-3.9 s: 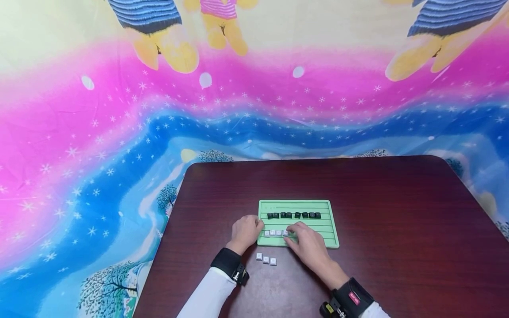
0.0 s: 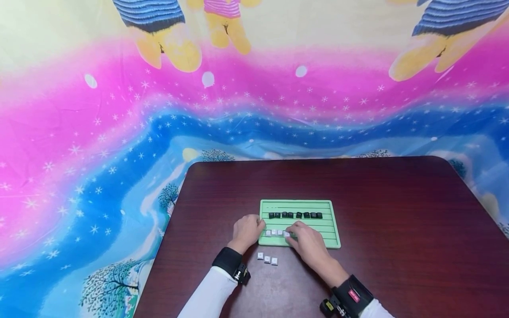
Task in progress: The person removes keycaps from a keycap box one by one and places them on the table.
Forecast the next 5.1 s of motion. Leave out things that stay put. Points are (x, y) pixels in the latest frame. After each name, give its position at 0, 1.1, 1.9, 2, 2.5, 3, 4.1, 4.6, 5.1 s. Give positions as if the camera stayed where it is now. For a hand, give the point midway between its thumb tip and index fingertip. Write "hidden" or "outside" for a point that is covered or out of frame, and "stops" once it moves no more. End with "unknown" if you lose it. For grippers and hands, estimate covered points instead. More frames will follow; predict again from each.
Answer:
white keycap: (286, 234) (283, 243) (282, 252) (282, 254) (283, 258) (283, 263) stops
right hand: (288, 237) (284, 245) (284, 254) (284, 256) (286, 261) (286, 265) (286, 267) (285, 265) (285, 258)

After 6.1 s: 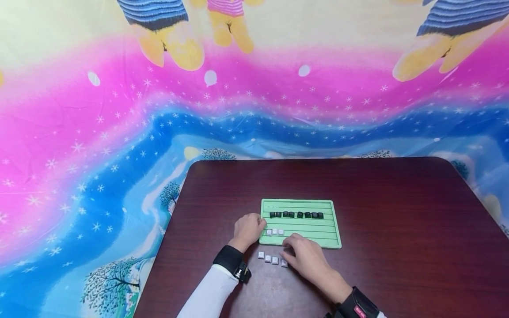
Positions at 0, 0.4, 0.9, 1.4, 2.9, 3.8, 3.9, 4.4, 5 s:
right hand: (285, 251) (285, 249) (285, 244) (283, 239) (283, 233) stops

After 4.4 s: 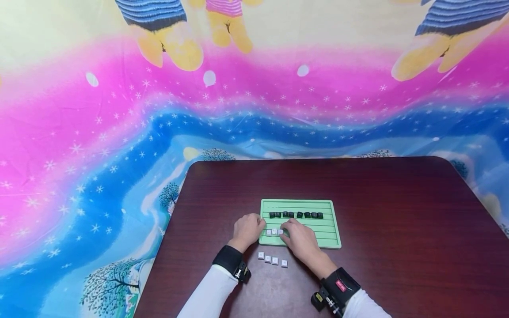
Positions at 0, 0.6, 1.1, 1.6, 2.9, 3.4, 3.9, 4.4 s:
white keycap: (281, 231) (281, 231) (281, 231) (280, 231) (283, 237) (284, 239) (286, 241) (288, 244)
right hand: (283, 234) (283, 233) (283, 233) (282, 233) (285, 239) (287, 242) (289, 244) (291, 247)

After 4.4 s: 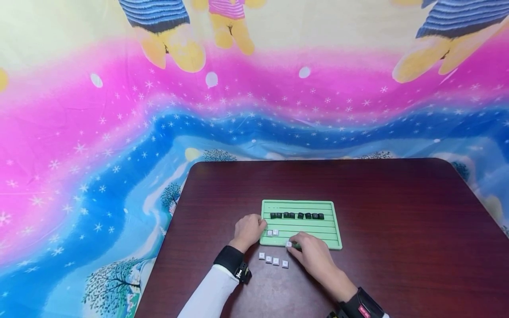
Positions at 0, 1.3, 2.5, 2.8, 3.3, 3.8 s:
white keycap: (289, 245) (293, 256) (295, 264) stops
right hand: (291, 247) (296, 259) (298, 267) (297, 267) (296, 261) (292, 253)

